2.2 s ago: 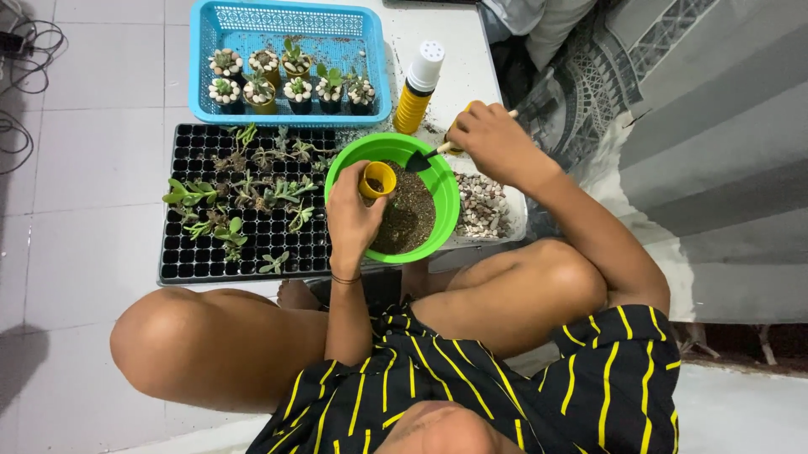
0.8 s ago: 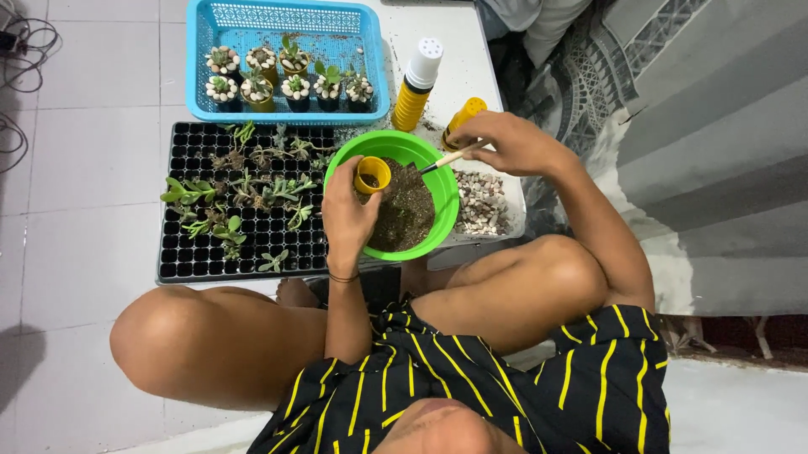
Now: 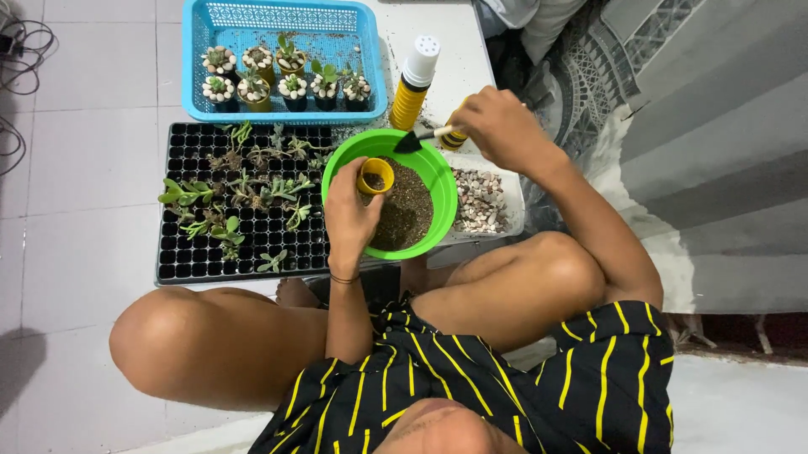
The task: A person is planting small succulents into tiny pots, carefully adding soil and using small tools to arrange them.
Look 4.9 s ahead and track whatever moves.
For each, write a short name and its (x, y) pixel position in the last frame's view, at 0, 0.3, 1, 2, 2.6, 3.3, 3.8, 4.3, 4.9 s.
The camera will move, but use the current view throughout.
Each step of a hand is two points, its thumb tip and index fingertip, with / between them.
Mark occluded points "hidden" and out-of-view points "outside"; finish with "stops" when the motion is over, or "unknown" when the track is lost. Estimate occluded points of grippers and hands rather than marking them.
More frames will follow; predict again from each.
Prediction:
mini shovel with wooden handle: (436, 134) (435, 167) (423, 197) (430, 135) (433, 151) (417, 196) (437, 177) (439, 156) (433, 148)
left hand: (386, 195)/(365, 159) (387, 196)/(365, 159) (377, 192)/(357, 157) (392, 199)/(377, 161) (384, 196)/(367, 160) (376, 192)/(356, 152) (376, 191)/(348, 156) (392, 199)/(368, 160) (393, 202)/(372, 159)
right hand: (463, 127)/(457, 126) (446, 155)/(440, 158) (435, 186)/(421, 188) (455, 131)/(446, 119) (452, 140)/(444, 145) (426, 187)/(415, 189) (457, 168)/(444, 164) (463, 150)/(450, 139) (455, 143)/(448, 134)

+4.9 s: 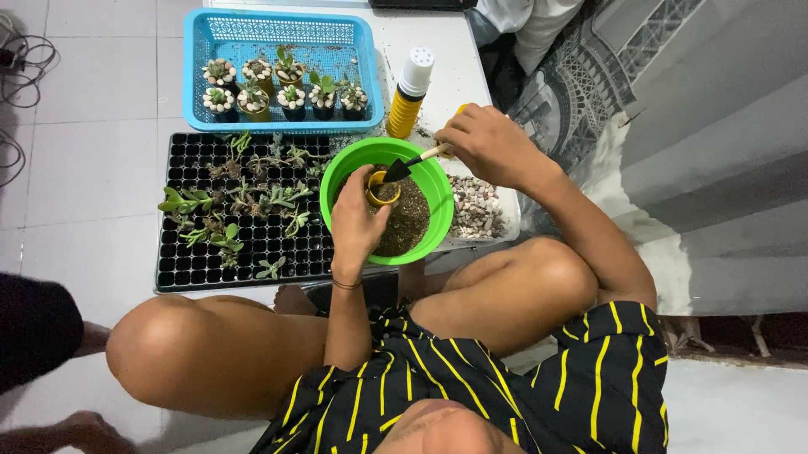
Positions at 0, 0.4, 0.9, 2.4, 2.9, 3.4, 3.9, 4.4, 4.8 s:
small yellow pot: (383, 189) (361, 178) (359, 170) (385, 183) (377, 180) (379, 176) (367, 177) (368, 178) (384, 182)
mini shovel with wooden handle: (428, 154) (432, 153) (406, 204) (426, 149) (433, 150) (404, 192) (421, 184) (438, 149) (428, 145)
left hand: (389, 207)/(369, 165) (373, 193)/(347, 158) (375, 184)/(338, 148) (390, 200)/(368, 156) (387, 197)/(375, 164) (391, 192)/(382, 174) (380, 191)/(356, 154) (381, 193)/(347, 155) (393, 199)/(364, 156)
right hand: (450, 148)/(443, 140) (448, 146)/(444, 149) (415, 195)/(409, 195) (447, 143)/(440, 135) (449, 146)/(442, 137) (417, 182)/(409, 182) (433, 178)/(425, 176) (462, 144)/(448, 130) (451, 142)/(443, 130)

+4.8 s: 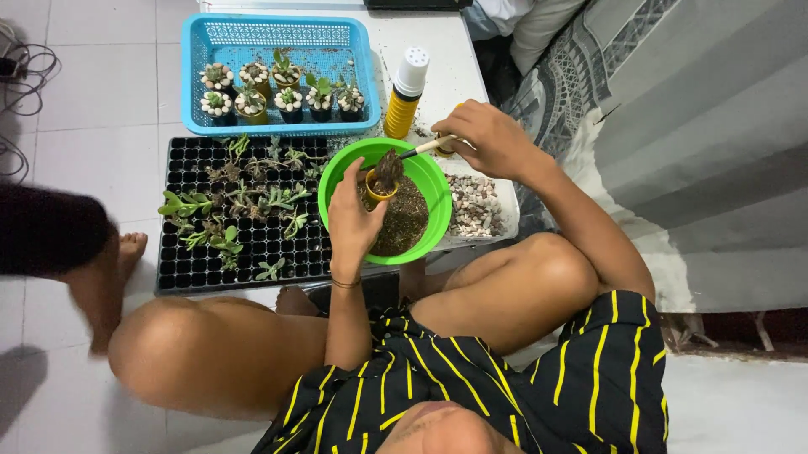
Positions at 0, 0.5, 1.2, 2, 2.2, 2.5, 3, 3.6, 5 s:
small yellow pot: (381, 185) (370, 179) (363, 175) (377, 184) (375, 182) (371, 180) (363, 177) (359, 177) (374, 181)
mini shovel with wooden handle: (424, 148) (429, 151) (410, 201) (421, 151) (418, 138) (427, 151) (399, 207) (433, 177) (407, 208)
left hand: (391, 202)/(361, 160) (383, 199)/(350, 156) (374, 192)/(342, 152) (386, 201)/(358, 157) (383, 201)/(353, 157) (385, 197)/(373, 172) (377, 192)/(351, 157) (375, 192)/(339, 155) (384, 199)/(372, 165)
right hand: (447, 143)/(438, 132) (449, 143)/(445, 142) (420, 193)/(413, 193) (443, 146)/(434, 135) (442, 137)/(435, 125) (451, 144)/(445, 141) (415, 191)/(403, 198) (457, 169)/(445, 163) (417, 197)/(410, 200)

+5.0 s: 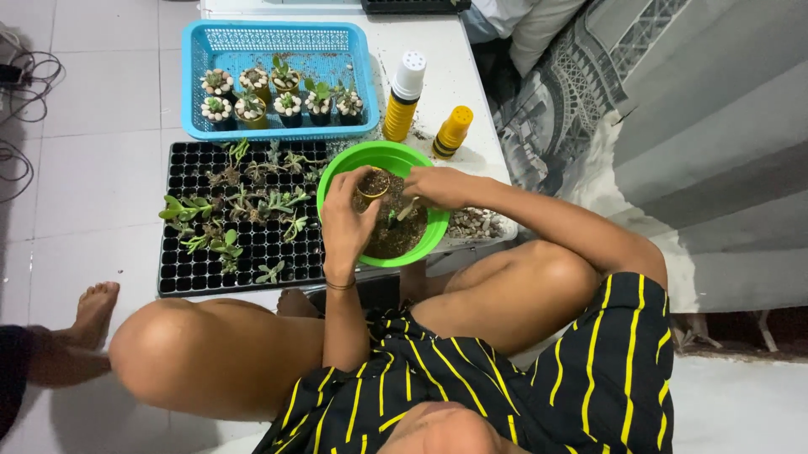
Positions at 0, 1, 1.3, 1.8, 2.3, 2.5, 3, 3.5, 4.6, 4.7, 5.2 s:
mini shovel with wooden handle: (407, 211) (431, 158) (422, 154) (422, 172) (421, 169) (418, 165) (417, 165) (418, 170) (414, 168) (408, 174) (406, 208)
left hand: (383, 202)/(371, 168) (390, 204)/(371, 164) (390, 206)/(365, 160) (385, 204)/(354, 158) (391, 206)/(357, 158) (390, 204)/(356, 159) (390, 205)/(356, 158) (388, 203)/(357, 156) (387, 194)/(378, 163) (385, 193)/(376, 161) (378, 193)/(343, 149)
right hand: (416, 199)/(409, 202) (449, 153)/(444, 145) (441, 150)/(435, 140) (443, 165)/(436, 164) (443, 162)/(436, 163) (441, 159)/(433, 159) (439, 157)/(431, 157) (440, 163)/(434, 163) (434, 155)/(428, 160) (428, 165)/(420, 166) (415, 201)/(411, 204)

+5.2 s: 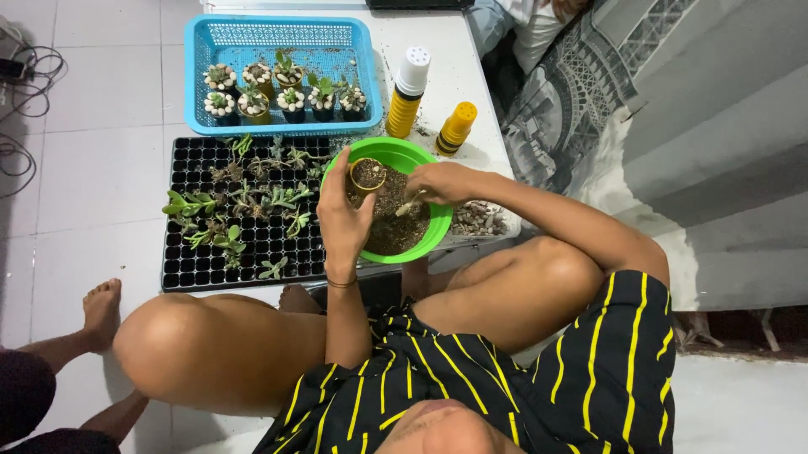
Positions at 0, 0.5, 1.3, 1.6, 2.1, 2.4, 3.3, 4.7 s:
small yellow pot: (366, 175) (360, 179) (387, 187) (384, 187) (387, 188) (387, 189) (386, 187) (382, 178)
mini shovel with wooden handle: (408, 206) (437, 172) (433, 144) (428, 171) (430, 150) (427, 161) (426, 167) (412, 184)
left hand: (380, 190)/(345, 145) (372, 192)/(335, 150) (395, 205)/(360, 155) (392, 203)/(358, 154) (392, 204)/(360, 151) (394, 203)/(361, 151) (396, 200)/(360, 150) (388, 196)/(376, 158)
right hand: (416, 198)/(413, 201) (460, 165)/(452, 160) (455, 144)/(447, 140) (449, 166)/(441, 165) (451, 148)/(443, 146) (450, 159)/(441, 157) (450, 163)/(442, 162) (425, 175)/(423, 175)

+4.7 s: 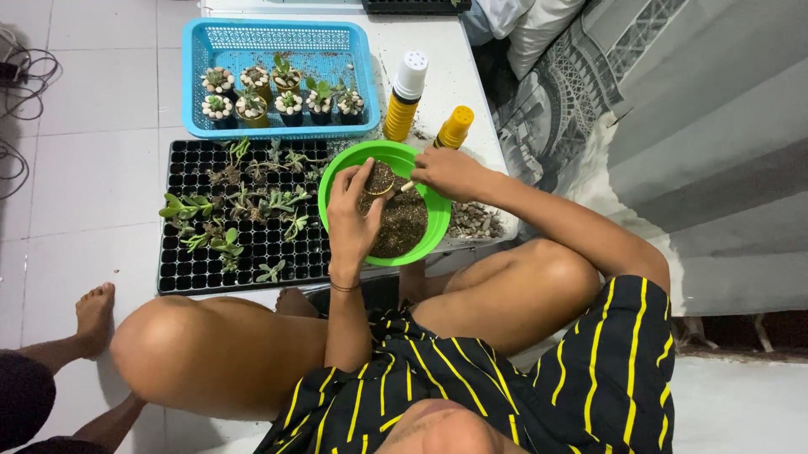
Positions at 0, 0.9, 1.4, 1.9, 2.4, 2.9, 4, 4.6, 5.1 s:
small yellow pot: (377, 179) (373, 176) (373, 177) (355, 177) (374, 186) (382, 189) (377, 183) stops
mini shovel with wooden handle: (408, 185) (402, 208) (402, 211) (419, 175) (436, 149) (425, 148) (420, 161) (420, 165) (425, 179)
left hand: (384, 198)/(372, 159) (385, 190)/(375, 157) (384, 193)/(375, 161) (367, 190)/(327, 149) (385, 203)/(347, 156) (393, 205)/(355, 155) (384, 202)/(343, 151) (380, 201)/(342, 153) (386, 195)/(373, 161)
right hand: (421, 177)/(419, 176) (415, 196)/(410, 198) (414, 201)/(410, 203) (441, 167)/(433, 164) (458, 144)/(450, 136) (448, 146)/(441, 136) (445, 159)/(433, 160) (447, 163)/(436, 164) (444, 172)/(433, 169)

